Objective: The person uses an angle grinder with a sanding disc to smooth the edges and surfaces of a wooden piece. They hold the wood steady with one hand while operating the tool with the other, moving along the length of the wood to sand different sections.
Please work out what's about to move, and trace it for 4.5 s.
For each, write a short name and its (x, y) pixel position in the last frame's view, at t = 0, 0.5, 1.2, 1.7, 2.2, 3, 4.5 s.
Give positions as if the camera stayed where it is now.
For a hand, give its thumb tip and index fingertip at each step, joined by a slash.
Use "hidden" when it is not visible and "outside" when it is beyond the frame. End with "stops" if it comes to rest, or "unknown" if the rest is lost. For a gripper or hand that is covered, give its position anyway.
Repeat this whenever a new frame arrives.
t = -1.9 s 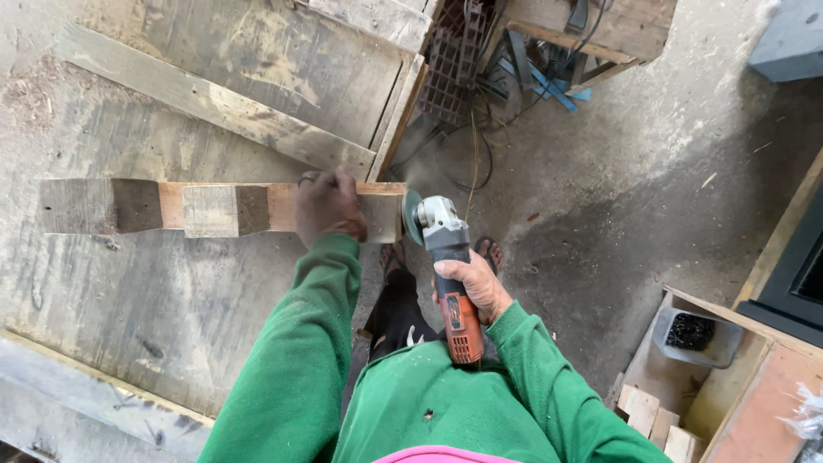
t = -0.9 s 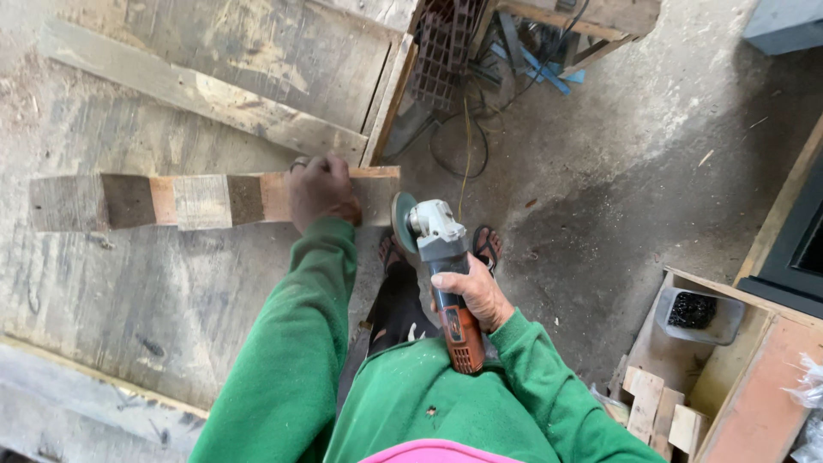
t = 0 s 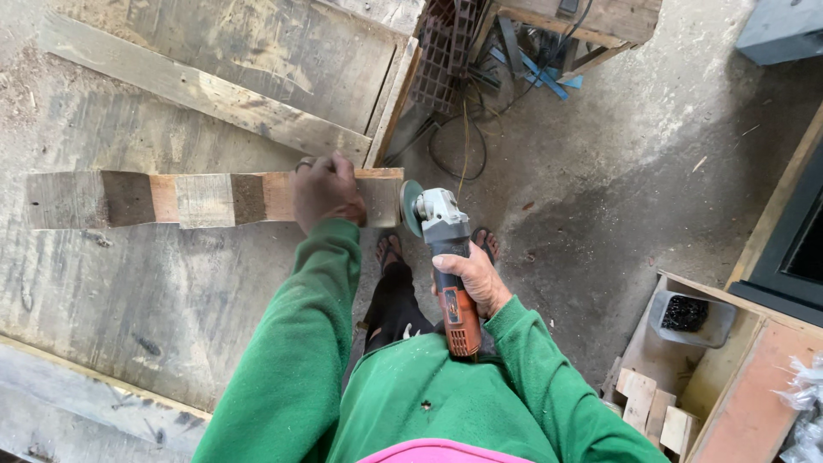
orange and grey angle grinder: (450, 265) (452, 256) (452, 270) (450, 276) (453, 275) (455, 269) (464, 243)
wooden plank with three blocks: (216, 199) (219, 197) (224, 179) (235, 181) stops
left hand: (338, 153)/(342, 173) (340, 154)/(346, 174) (345, 140)/(347, 160) (349, 131)/(353, 156) (351, 129)/(354, 155) (347, 137)/(351, 164) (344, 143)/(347, 165)
right hand: (438, 260)/(440, 254) (441, 253)/(440, 248) (439, 270)/(438, 264) (442, 276)/(438, 264) (445, 268)/(441, 262) (446, 261)/(444, 259) (454, 232)/(451, 237)

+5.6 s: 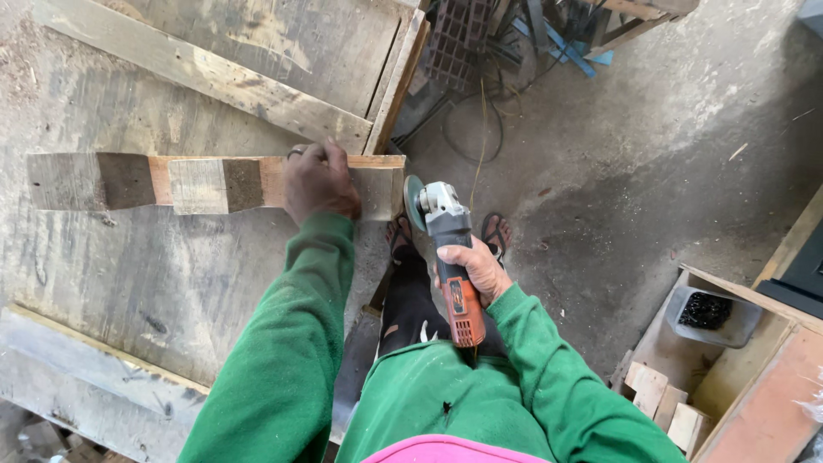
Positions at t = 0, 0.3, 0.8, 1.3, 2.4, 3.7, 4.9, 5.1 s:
orange and grey angle grinder: (454, 257) (448, 268) (450, 265) (452, 274) (450, 280) (451, 254) (451, 254) (447, 247)
left hand: (333, 141)/(338, 165) (331, 137)/(336, 163) (334, 135)/(340, 160) (331, 127)/(337, 154) (334, 121)/(337, 147) (326, 131)/(331, 152) stops
right hand: (443, 251)/(440, 250) (439, 266)/(436, 259) (441, 262)/(438, 258) (442, 272)/(438, 260) (440, 280)/(439, 265) (436, 250)/(438, 241) stops

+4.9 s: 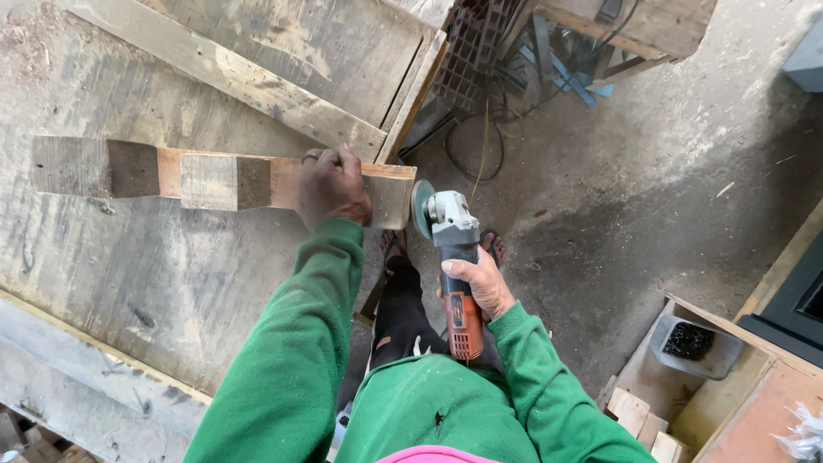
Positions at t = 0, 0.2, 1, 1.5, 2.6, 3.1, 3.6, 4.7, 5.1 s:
orange and grey angle grinder: (459, 268) (456, 261) (466, 287) (471, 284) (469, 274) (466, 247) (464, 250) (451, 263) (450, 253)
wooden plank with three blocks: (224, 180) (225, 179) (239, 183) (242, 188) (237, 177) (235, 171) (234, 171) (223, 181) (219, 176)
right hand: (447, 261)/(447, 254) (448, 260)/(443, 250) (454, 292)/(448, 271) (460, 284)/(458, 272) (463, 272)/(457, 268) (459, 242)/(453, 241) (458, 243)/(453, 246) (439, 260)/(438, 252) (440, 253)/(437, 247)

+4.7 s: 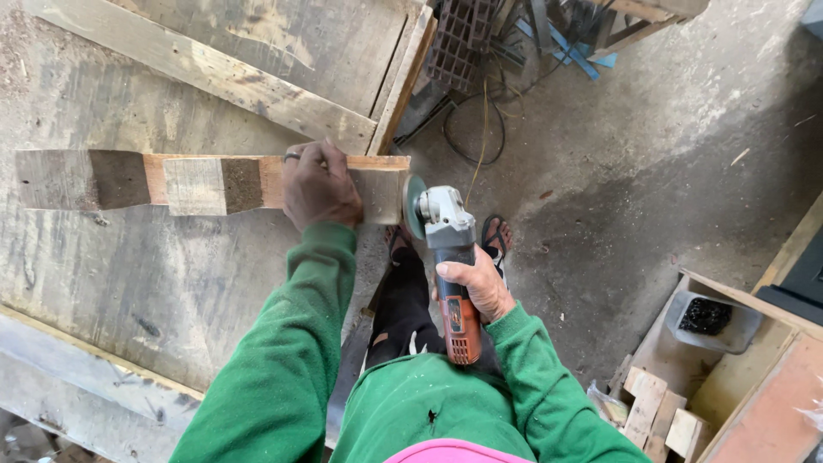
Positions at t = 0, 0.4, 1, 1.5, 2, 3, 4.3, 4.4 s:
orange and grey angle grinder: (454, 268) (453, 257) (452, 293) (436, 288) (443, 279) (448, 274) stops
wooden plank with three blocks: (212, 184) (208, 179) (202, 171) (181, 185) (155, 192) (177, 184) (201, 202) (203, 199)
left hand: (328, 139)/(336, 158) (330, 140)/(335, 154) (311, 173)/(292, 145) (192, 168)/(202, 144) (97, 146)/(65, 165) (351, 200)/(323, 121) (353, 139)/(346, 169) (353, 140)/(346, 170)
right hand: (442, 265)/(441, 255) (442, 258)/(439, 250) (450, 284)/(443, 283) (432, 274)/(425, 270) (439, 268)/(433, 269) (443, 266)/(438, 263) stops

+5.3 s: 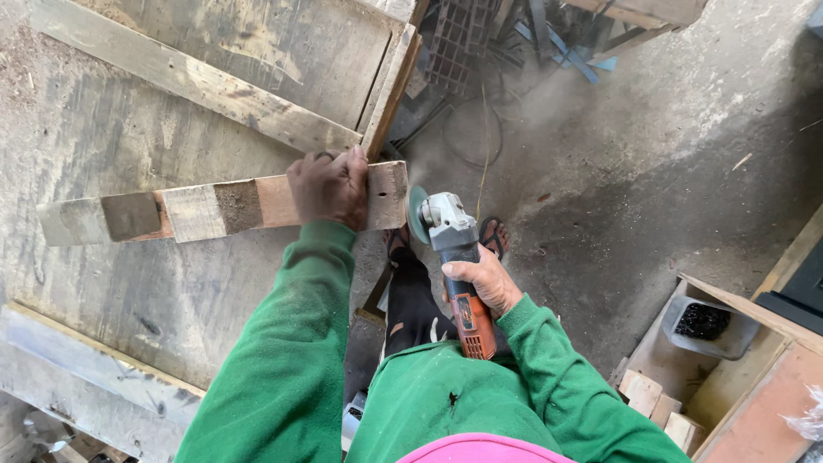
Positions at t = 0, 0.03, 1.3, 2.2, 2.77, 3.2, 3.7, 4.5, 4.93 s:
orange and grey angle grinder: (460, 269) (461, 268) (464, 268) (463, 248) (458, 235) (457, 237) (457, 231) (455, 236) (454, 239)
right hand: (448, 268)/(448, 257) (448, 267)/(448, 256) (453, 264)/(450, 254) (453, 243)/(450, 241) (448, 233)/(447, 230) (447, 231)/(447, 229) (447, 228)/(445, 220) (442, 238)/(440, 220) (441, 239)/(440, 226)

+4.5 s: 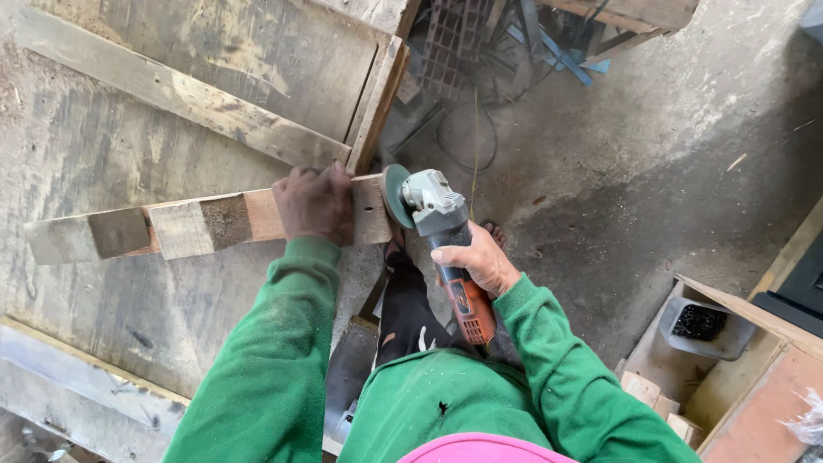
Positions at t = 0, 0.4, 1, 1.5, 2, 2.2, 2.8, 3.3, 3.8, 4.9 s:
left hand: (344, 164)/(344, 197) (342, 163)/(343, 185) (340, 162)/(342, 191) (340, 160)/(344, 190) (340, 158)/(344, 188) (342, 160)/(344, 186) (345, 157)/(343, 187) (342, 155)/(345, 176) (340, 156)/(345, 182) (344, 156)/(342, 184)
right hand: (438, 254)/(436, 234) (437, 254)/(436, 239) (433, 270)/(435, 249) (434, 260)/(437, 241) (435, 257)/(437, 248) (437, 259)/(440, 248) (438, 269)/(441, 256) (436, 248)/(438, 240) (438, 251)/(442, 246) (443, 237)/(441, 237)

